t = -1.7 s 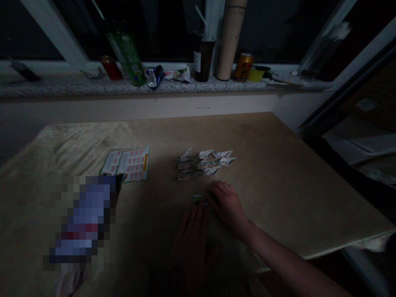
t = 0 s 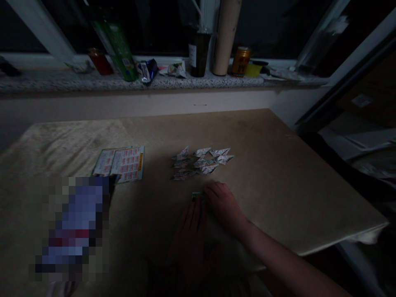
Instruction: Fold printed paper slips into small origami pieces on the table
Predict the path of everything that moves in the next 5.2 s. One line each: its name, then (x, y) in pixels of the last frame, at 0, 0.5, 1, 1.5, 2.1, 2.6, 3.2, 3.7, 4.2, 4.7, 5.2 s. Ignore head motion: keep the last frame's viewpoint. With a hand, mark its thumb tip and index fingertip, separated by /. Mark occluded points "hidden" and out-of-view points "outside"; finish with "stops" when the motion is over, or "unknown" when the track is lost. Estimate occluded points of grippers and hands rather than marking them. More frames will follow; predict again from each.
left hand: (219, 242)/(206, 205) (219, 243)/(206, 206) (211, 240)/(206, 206) (205, 242)/(197, 209) (199, 240)/(197, 210) (206, 244)/(204, 213) (211, 244)/(204, 212) (204, 243)/(202, 213) (203, 242)/(199, 212) (201, 230)/(197, 201) (197, 220)/(196, 197)
right hand: (207, 195)/(202, 193) (208, 200)/(202, 195) (213, 239)/(205, 209) (210, 243)/(205, 211) (208, 239)/(204, 211) (208, 237)/(202, 210) (214, 230)/(209, 211) (217, 227)/(211, 210) (217, 227)/(211, 211) (209, 231)/(203, 210) (207, 217)/(200, 201)

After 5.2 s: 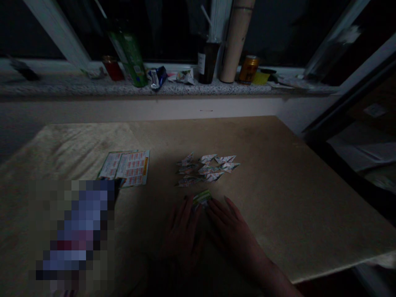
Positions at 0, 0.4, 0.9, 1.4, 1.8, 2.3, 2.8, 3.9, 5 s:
left hand: (201, 230)/(201, 205) (207, 234)/(210, 213) unknown
right hand: (212, 228)/(204, 209) (214, 225)/(207, 208) (219, 226)/(209, 208) (218, 222)/(207, 211) (222, 220)/(212, 210) (224, 222)/(211, 207) (221, 220)/(211, 211) (216, 212)/(210, 206) (204, 195)/(209, 196)

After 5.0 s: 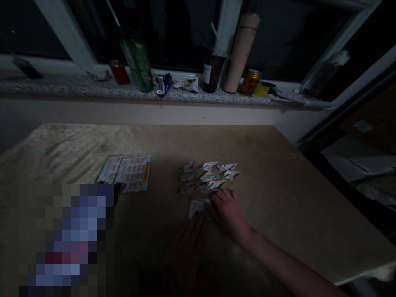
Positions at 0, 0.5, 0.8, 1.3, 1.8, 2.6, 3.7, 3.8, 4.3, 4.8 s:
right hand: (206, 203)/(211, 204) (208, 203)/(209, 203) (212, 205)/(209, 204) (212, 205)/(209, 205) (213, 213)/(209, 205) (214, 249)/(208, 221) (220, 240)/(213, 217) (220, 240)/(213, 216) (221, 235)/(217, 212) (221, 234)/(218, 210)

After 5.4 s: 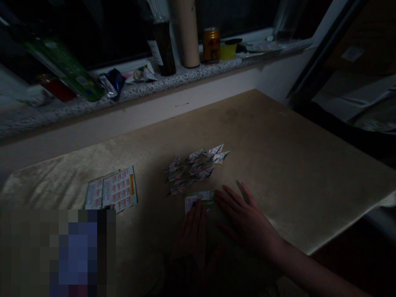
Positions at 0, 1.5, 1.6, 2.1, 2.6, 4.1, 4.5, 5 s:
green and white printed paper slip: (201, 200) (201, 200) (201, 200) (204, 201) (207, 212) (216, 206) (216, 207) (220, 207)
left hand: (220, 241)/(205, 208) (217, 241)/(207, 209) (216, 239)/(208, 209) (202, 221)/(209, 208) (206, 229)/(214, 217) (222, 241)/(219, 208) (227, 247)/(220, 208) (227, 248)/(218, 206)
right hand: (221, 221)/(214, 201) (223, 216)/(214, 201) (223, 217)/(214, 202) (229, 215)/(217, 204) (220, 221)/(213, 211) (225, 199)/(230, 205) (226, 199)/(230, 200) (231, 210)/(226, 202)

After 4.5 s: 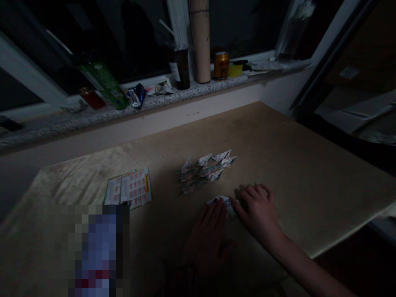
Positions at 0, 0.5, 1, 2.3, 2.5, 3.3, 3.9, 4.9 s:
green and white printed paper slip: (225, 206) (229, 206) (226, 210) (216, 212) stops
left hand: (236, 244)/(229, 207) (236, 245)/(227, 205) (236, 244)/(226, 205) (218, 230)/(214, 199) (216, 228)/(214, 199) (224, 237)/(217, 208) (233, 255)/(219, 217) (235, 255)/(219, 218)
right hand: (234, 199)/(238, 201) (239, 208)/(235, 201) (243, 230)/(229, 205) (235, 249)/(217, 213) (235, 249)/(216, 213) (233, 250)/(214, 213) (232, 233)/(217, 205) (222, 222)/(217, 197)

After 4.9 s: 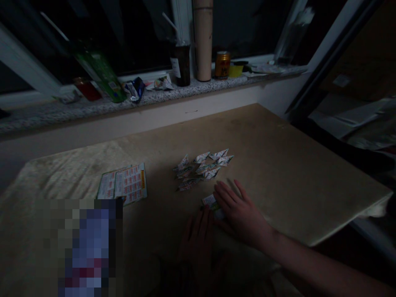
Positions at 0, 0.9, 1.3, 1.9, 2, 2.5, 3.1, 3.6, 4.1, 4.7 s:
green and white printed paper slip: (212, 206) (214, 206) (214, 206) (214, 206) (214, 207) (215, 208) (217, 211) (220, 207) (218, 208) (215, 210)
left hand: (228, 250)/(214, 215) (228, 249)/(215, 214) (228, 249)/(215, 214) (228, 249)/(216, 214) (226, 248)/(216, 214) (222, 237)/(216, 209) (227, 241)/(219, 212) (237, 252)/(233, 222) (217, 250)/(220, 230) (222, 245)/(217, 212)
right hand: (216, 218)/(213, 195) (231, 235)/(221, 209) (233, 233)/(223, 213) (234, 235)/(224, 214) (235, 235)/(224, 215) (234, 237)/(222, 216) (233, 212)/(224, 201) (221, 198)/(216, 191) (216, 203)/(208, 191) (233, 230)/(218, 215)

